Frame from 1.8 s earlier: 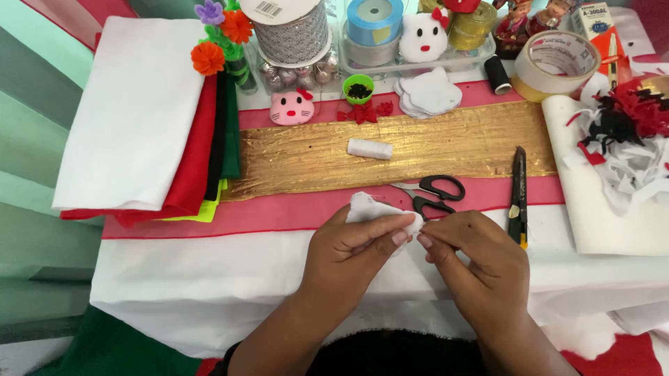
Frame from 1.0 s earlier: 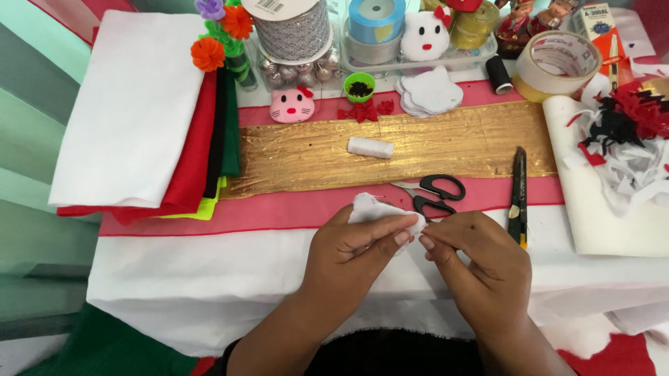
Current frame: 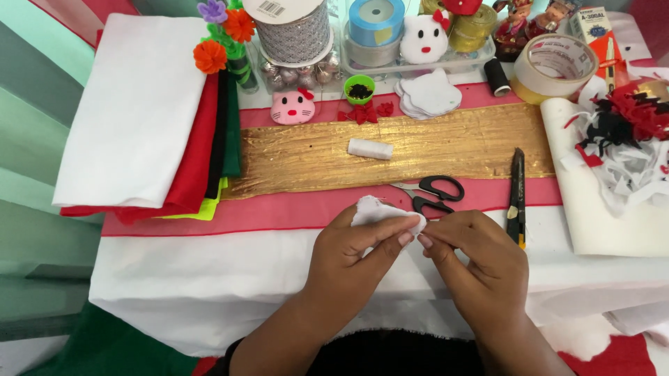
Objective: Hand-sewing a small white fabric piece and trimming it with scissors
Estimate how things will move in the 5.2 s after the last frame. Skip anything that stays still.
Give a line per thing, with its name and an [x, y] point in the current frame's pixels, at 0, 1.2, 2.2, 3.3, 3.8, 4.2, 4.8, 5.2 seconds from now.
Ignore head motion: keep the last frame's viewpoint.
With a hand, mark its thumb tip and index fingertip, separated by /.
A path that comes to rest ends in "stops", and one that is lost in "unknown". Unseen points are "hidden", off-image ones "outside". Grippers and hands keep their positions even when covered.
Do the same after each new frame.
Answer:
small white felt piece: [382, 214] [392, 219] [390, 213] [380, 210] [380, 210] [387, 213] [392, 219] [394, 219]
left hand: [410, 236]/[418, 221] [414, 240]/[422, 214] [404, 235]/[414, 207] [401, 235]/[414, 212] [404, 234]/[415, 213] [409, 237]/[423, 217] stops
right hand: [428, 237]/[419, 235] [426, 240]/[423, 232] [545, 251]/[544, 241] [431, 234]/[427, 225] [430, 236]/[424, 228] [430, 239]/[423, 234] [428, 238]/[437, 216] [481, 240]/[483, 233]

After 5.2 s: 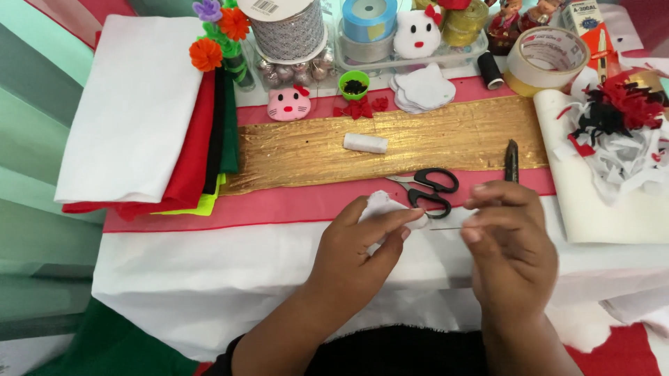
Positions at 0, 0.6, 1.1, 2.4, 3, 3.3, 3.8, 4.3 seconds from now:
small white felt piece: [387, 210] [380, 206] [359, 197] stops
left hand: [402, 231]/[418, 207] [393, 226]/[408, 200] [381, 217]/[396, 199] [391, 219]/[394, 202] [391, 219]/[396, 203] [393, 220]/[396, 203] stops
right hand: [471, 228]/[473, 221] [514, 210]/[520, 206] [417, 217]/[403, 207] [414, 230]/[409, 221] [412, 230]/[407, 227] [413, 231]/[407, 228] [414, 233]/[409, 231] [407, 229]/[403, 226]

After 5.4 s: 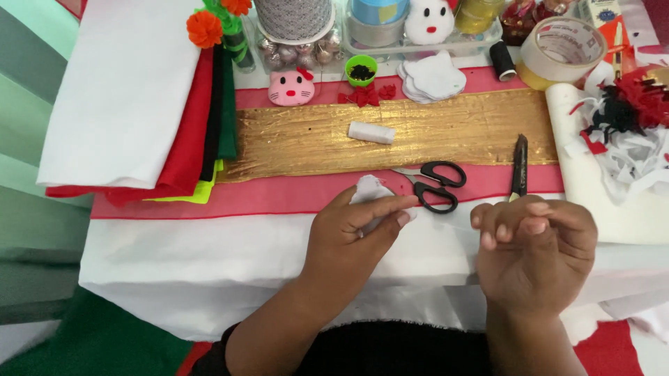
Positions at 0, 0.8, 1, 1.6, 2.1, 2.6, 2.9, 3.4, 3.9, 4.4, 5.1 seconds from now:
left hand: [408, 217]/[413, 198] [406, 219]/[410, 198] [408, 223]/[413, 201] [409, 223]/[414, 206] [411, 222]/[419, 205] [409, 221]/[418, 201] [409, 220]/[419, 203] [402, 219]/[417, 207] [406, 218]/[417, 211] stops
right hand: [535, 225]/[535, 213] [432, 218]/[422, 214] [428, 221]/[422, 219] [430, 222]/[421, 220] [430, 223]/[421, 222] [430, 223]/[419, 218] [428, 224]/[428, 204] [458, 233]/[458, 227] [524, 229]/[528, 222] [445, 216]/[436, 216] [430, 222]/[420, 225]

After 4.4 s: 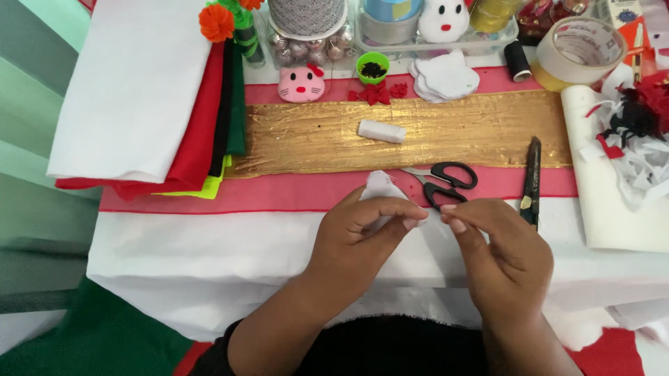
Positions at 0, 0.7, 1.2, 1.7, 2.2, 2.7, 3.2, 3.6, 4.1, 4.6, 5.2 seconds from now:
small white felt piece: [384, 191] [383, 192] [383, 192] [386, 192] [386, 194] [396, 214] [390, 191] [389, 191] [390, 192] [387, 192] [380, 190]
sewing needle with thread: [436, 210] hidden hidden hidden hidden hidden [511, 223] [511, 223] hidden hidden hidden
left hand: [417, 219]/[425, 213] [418, 222]/[425, 215] [419, 221]/[427, 213] [419, 221]/[429, 214] [417, 222]/[429, 213] [420, 224]/[427, 204] [403, 215]/[429, 207] [395, 220]/[428, 207] [414, 217]/[430, 202] stops
right hand: [457, 218]/[448, 217] [441, 223]/[431, 226] [441, 226]/[430, 225] [438, 226]/[427, 224] [435, 229]/[441, 221] [438, 231]/[433, 225] [545, 231]/[546, 224] [544, 226]/[542, 217] [540, 236]/[537, 221] [490, 226]/[484, 219] [435, 225]/[425, 218]

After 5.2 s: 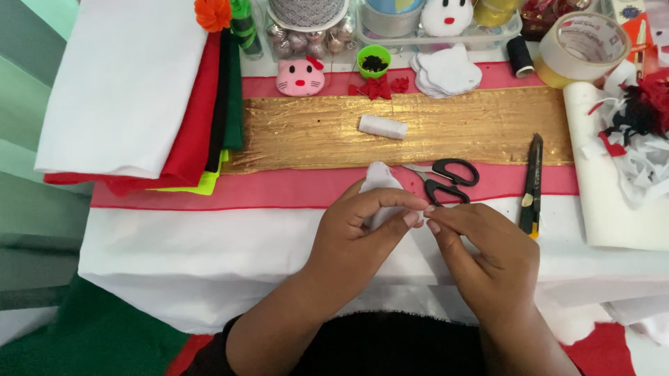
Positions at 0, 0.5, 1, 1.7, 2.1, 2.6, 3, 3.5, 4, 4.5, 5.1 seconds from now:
small white felt piece: [383, 186] [385, 186] [385, 186] [385, 187] [387, 187] [391, 204] [400, 211] [398, 206] [400, 207] [390, 204] [391, 205]
right hand: [437, 222]/[427, 215] [436, 221]/[424, 216] [441, 221]/[428, 217] [440, 222]/[427, 223] [443, 224]/[426, 221] [431, 240]/[447, 207] [430, 235]/[426, 223] [525, 223]/[535, 219] [537, 231]/[532, 220] [446, 217]/[432, 203] [441, 221]/[428, 221]

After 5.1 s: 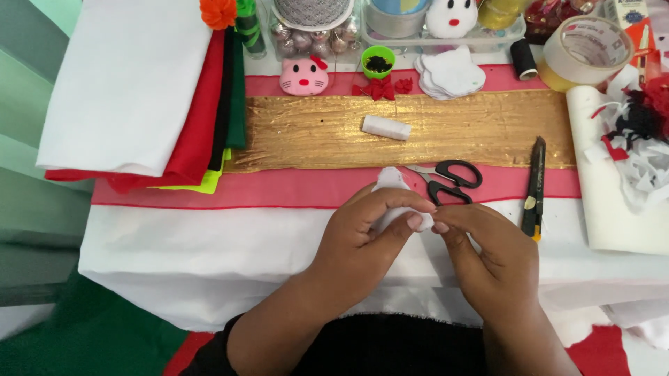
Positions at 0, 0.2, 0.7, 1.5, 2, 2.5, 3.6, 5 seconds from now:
small white felt piece: [396, 206] [395, 206] [397, 207] [404, 215] [409, 207] [407, 209] [414, 199] [415, 199]
left hand: [421, 217]/[430, 208] [419, 217]/[429, 208] [421, 217]/[433, 208] [432, 225]/[432, 213] [421, 220]/[434, 206] [423, 223]/[434, 207] [426, 224]/[442, 228] [429, 223]/[444, 228]
right hand: [445, 222]/[432, 222] [445, 223]/[431, 221] [443, 225]/[431, 223] [438, 235]/[436, 218] [545, 227]/[552, 222] [586, 226]/[589, 216] [465, 229]/[452, 224] [462, 233]/[444, 228]

